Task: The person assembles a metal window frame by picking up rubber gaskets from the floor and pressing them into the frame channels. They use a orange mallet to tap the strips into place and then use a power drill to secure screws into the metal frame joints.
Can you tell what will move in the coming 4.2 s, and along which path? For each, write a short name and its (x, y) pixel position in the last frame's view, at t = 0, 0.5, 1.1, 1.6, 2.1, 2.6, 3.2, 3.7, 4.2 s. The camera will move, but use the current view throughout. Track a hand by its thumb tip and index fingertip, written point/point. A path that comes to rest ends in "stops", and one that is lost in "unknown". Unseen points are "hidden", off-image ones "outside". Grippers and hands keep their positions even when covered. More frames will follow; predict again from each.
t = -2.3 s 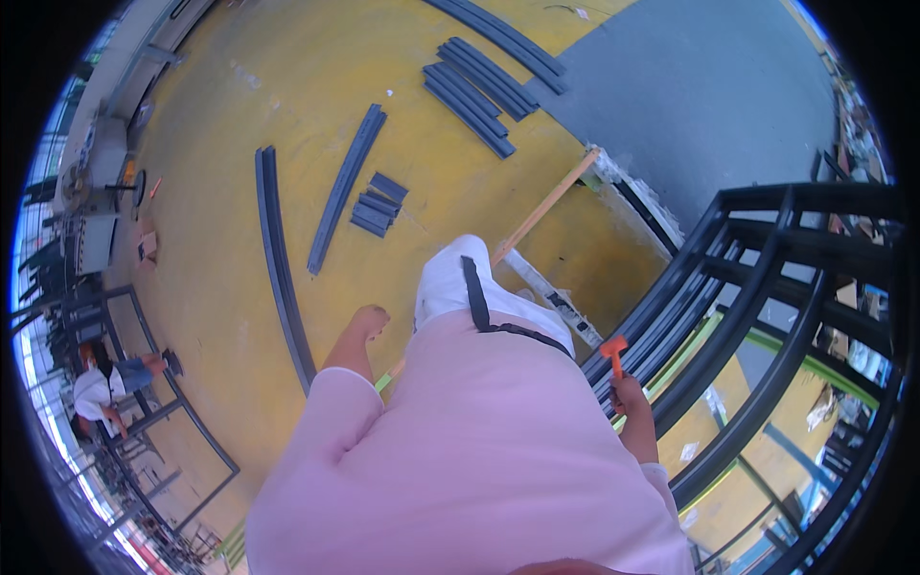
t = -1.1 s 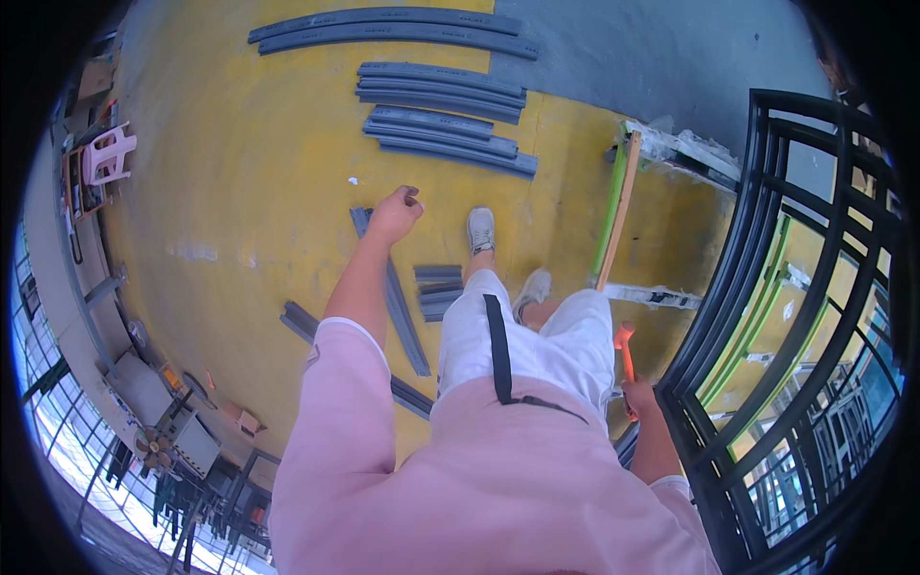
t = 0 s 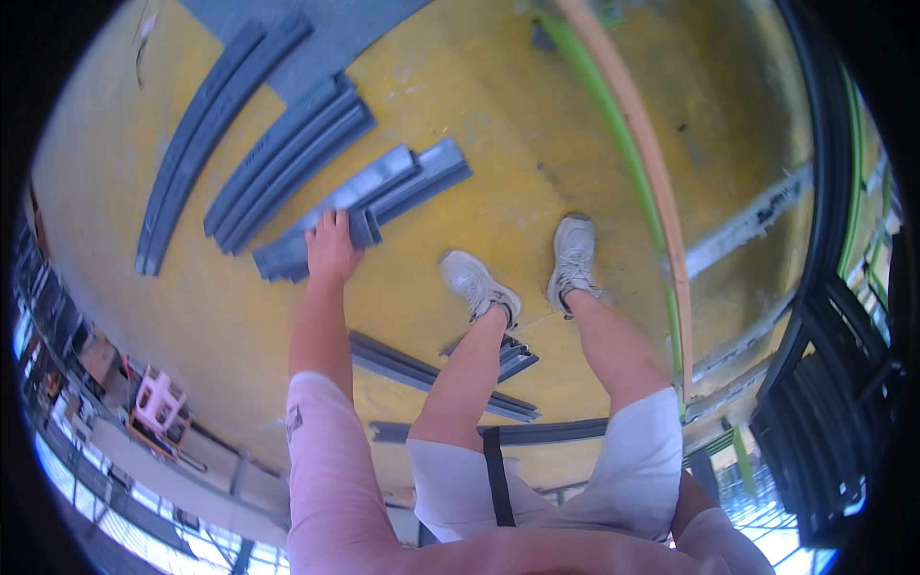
orange mallet: hidden (692, 419) (790, 476) (784, 347) (753, 333) (709, 378) (705, 354) (722, 338) (777, 329)
short dark gray profile strip: (319, 247) (756, 462) (809, 477) (831, 288) (859, 284) (857, 355) (852, 379) (840, 376) (838, 374)
short dark gray profile strip: (318, 241) (767, 470) (808, 491) (800, 328) (761, 332) (726, 364) (710, 353) (725, 344) (777, 351)
left hand: (356, 250)/(343, 214) (735, 500)/(809, 446) (850, 490)/(852, 438) (872, 302)/(865, 272) (892, 334)/(892, 313) (866, 355)/(874, 339) (847, 378)/(867, 361) (847, 369)/(868, 365) (844, 367)/(867, 358)
right hand: (588, 309)/(588, 305) (660, 463)/(661, 455) (755, 530)/(769, 487) (772, 359)/(769, 355) (735, 348)/(738, 354) (695, 383)/(695, 388) (685, 364)/(689, 371) (700, 356)/(707, 360) (753, 347)/(756, 350)

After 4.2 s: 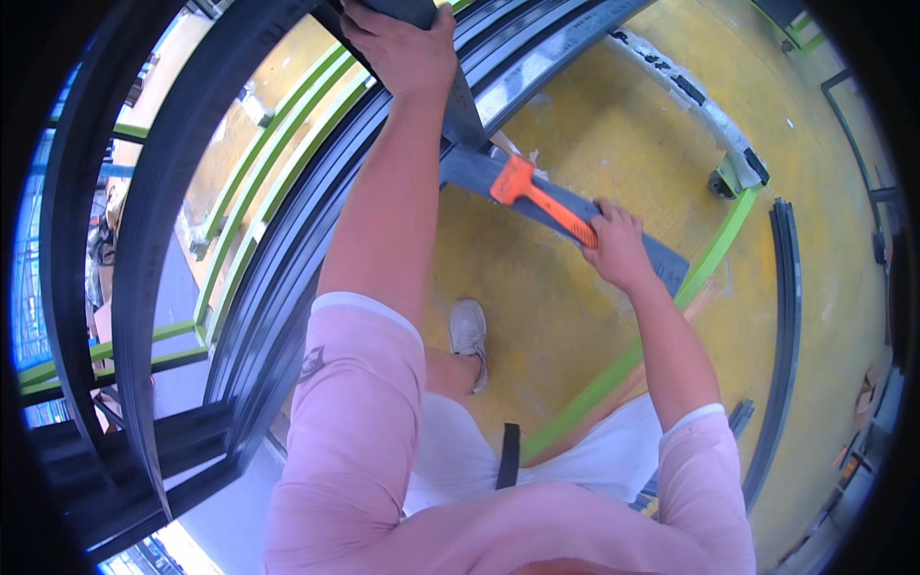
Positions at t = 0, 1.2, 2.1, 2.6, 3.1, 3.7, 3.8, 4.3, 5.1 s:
orange mallet: (539, 198) outside outside outside (322, 562) (312, 554) (309, 554) (316, 556) (317, 556)
short dark gray profile strip: (563, 216) hidden (166, 532) (173, 526) (190, 505) (176, 514) (175, 516) stops
right hand: (587, 250)/(593, 225) outside outside outside outside outside stops

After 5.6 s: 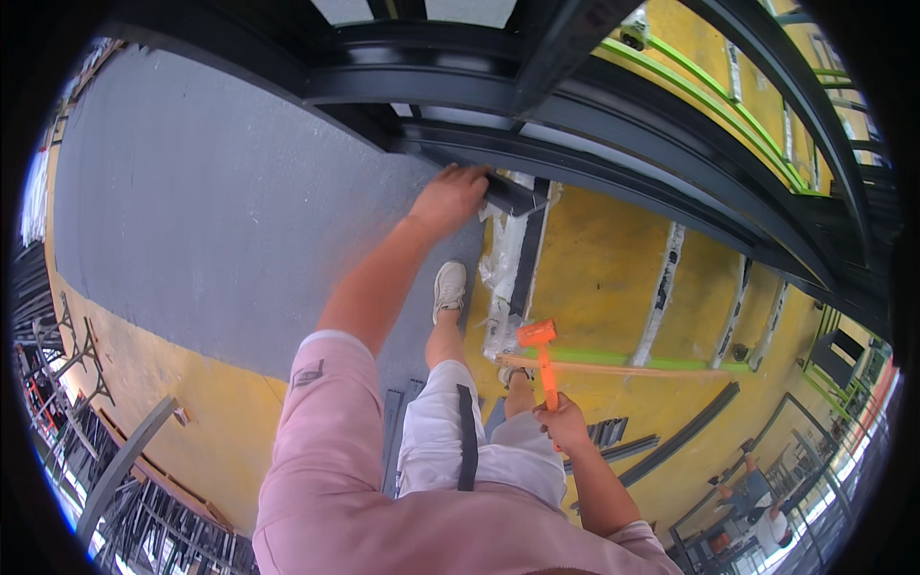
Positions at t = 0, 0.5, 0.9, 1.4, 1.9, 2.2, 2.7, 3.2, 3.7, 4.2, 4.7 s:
orange mallet: (543, 356) (601, 420) (569, 488) (401, 488) (358, 467) (408, 466) (378, 466) (406, 459) (380, 470) (386, 461) (397, 458)
short dark gray profile strip: (484, 184) (773, 221) (706, 157) (688, 140) (696, 145) stops
long dark gray profile strip: hidden hidden hidden (456, 461) (456, 461) (456, 461) (456, 461) (456, 461) (445, 439) (441, 439) (435, 445)
left hand: (479, 197)/(478, 183) (639, 124)/(628, 118) (607, 100)/(591, 97) (576, 70)/(562, 88) (569, 401)/(565, 390) (506, 414)/(509, 405) (440, 383)/(453, 389) (444, 400)/(451, 397) (446, 383)/(450, 386) (442, 377)/(448, 381) (434, 389)/(440, 385)
right hand: (538, 414)/(541, 411) (577, 463)/(580, 460) (530, 500)/(533, 500) (368, 487)/(365, 486) (346, 453)/(340, 451) (404, 462)/(398, 456) (394, 459)/(390, 459) (411, 453)/(405, 451) (390, 455)/(386, 456) (394, 453)/(390, 453) (402, 449)/(394, 447)

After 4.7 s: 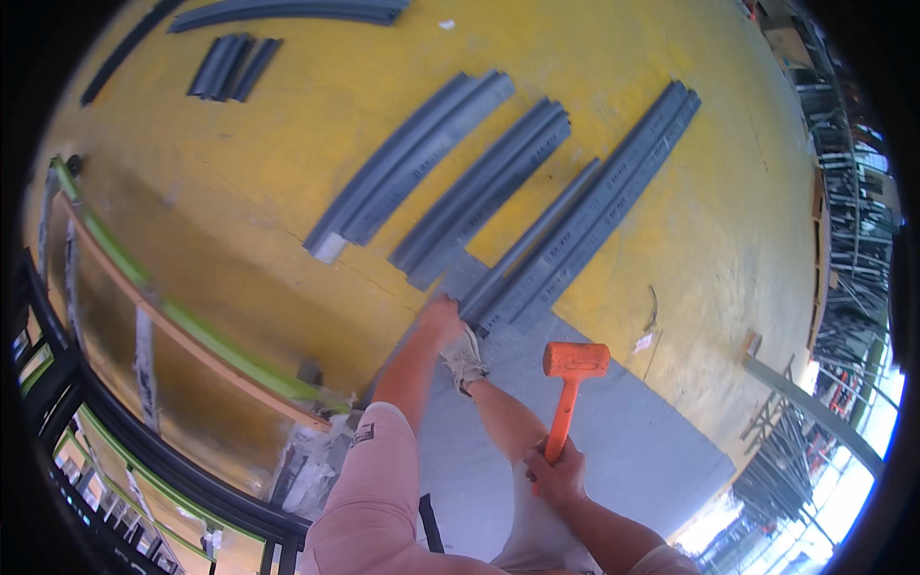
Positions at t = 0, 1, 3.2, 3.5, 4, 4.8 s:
orange mallet: (568, 392) hidden hidden hidden hidden outside
long dark gray profile strip: (529, 241) hidden outside hidden hidden hidden
long dark gray profile strip: (523, 237) hidden outside outside outside hidden
left hand: (460, 322)/(451, 307) outside unknown

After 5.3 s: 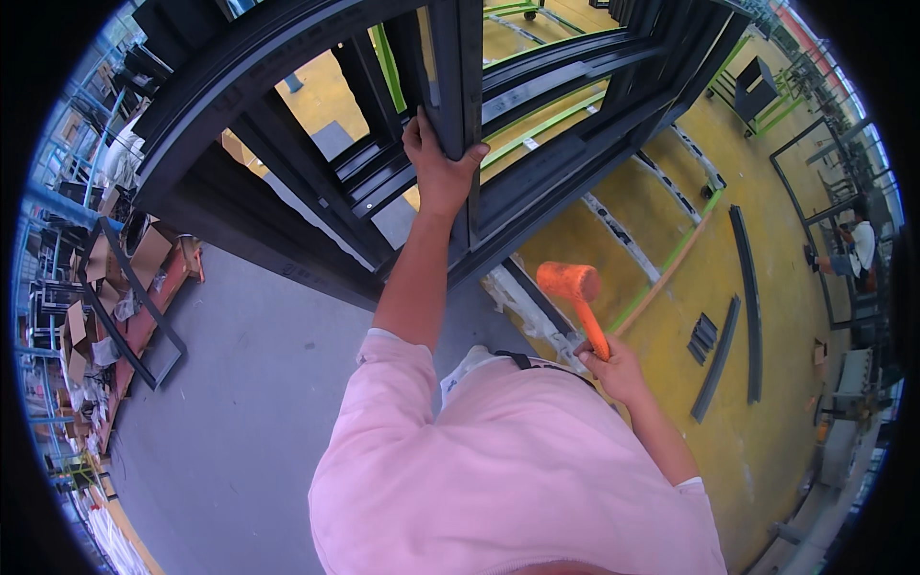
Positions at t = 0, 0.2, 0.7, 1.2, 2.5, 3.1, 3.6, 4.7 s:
orange mallet: (579, 302) (534, 248) (494, 176) (458, 263) (571, 447) (642, 396) (705, 285) (422, 215)
long dark gray profile strip: (447, 93) (455, 79) (437, 77) (466, 120) hidden hidden hidden (462, 127)
long dark gray profile strip: hidden hidden hidden hidden (539, 85) (584, 70) (729, 202) (390, 187)
left hand: (491, 151)/(418, 111) (499, 145)/(416, 104) (478, 133)/(438, 104) (486, 142)/(412, 106) (501, 113)/(482, 96) (566, 91)/(556, 88) (706, 236)/(706, 233) (408, 185)/(333, 140)
right hand: (581, 358)/(582, 349) (559, 296)/(570, 279) (539, 232)/(557, 223) (481, 292)/(491, 289) (562, 447)/(554, 451) (622, 395)/(619, 403) (669, 334)/(667, 305) (397, 285)/(387, 258)

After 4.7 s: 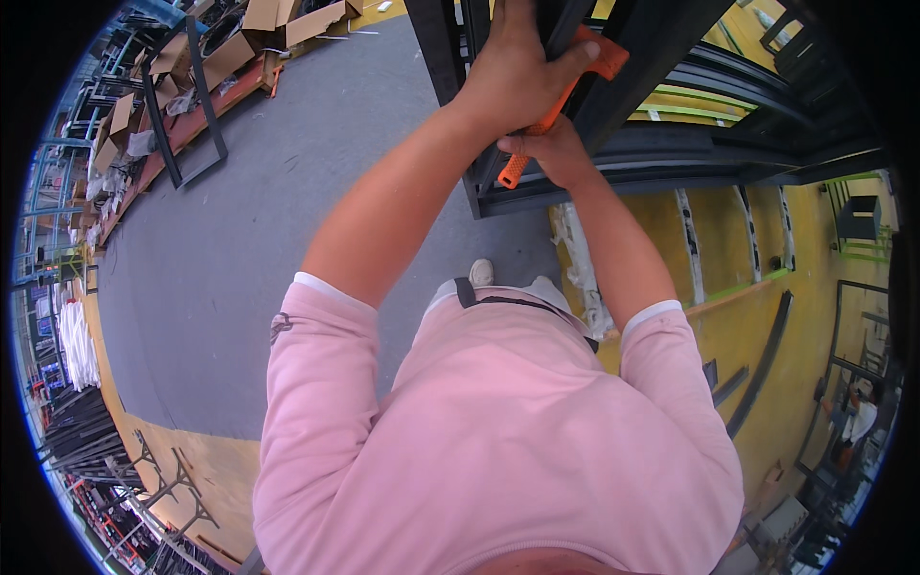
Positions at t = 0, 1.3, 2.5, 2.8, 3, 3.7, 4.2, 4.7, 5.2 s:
orange mallet: (563, 95) (479, 73) (614, 340) (610, 414) (610, 396) (558, 292) (568, 193) (531, 161) (520, 154)
short dark gray profile strip: hidden hidden (625, 134) (596, 126) (601, 118) (566, 320) (557, 196) (504, 143) (484, 138)
long dark gray profile strip: (553, 50) (426, 9) (353, 84) hidden hidden hidden hidden hidden hidden
left hand: (596, 48)/outside (477, 0)/outside (617, 163)/(621, 150) (586, 151)/(581, 121) (604, 147)/(601, 118) (553, 315)/(552, 290) (480, 184)/(454, 168) (491, 168)/(472, 154) (484, 167)/(465, 155)
right hand: (505, 142)/(506, 115) (454, 116)/(458, 89) (597, 344)/(593, 351) (595, 410)/(590, 415) (598, 399)/(593, 404) (584, 325)/(584, 289) (541, 213)/(547, 188) (507, 185)/(508, 164) (499, 181)/(498, 154)

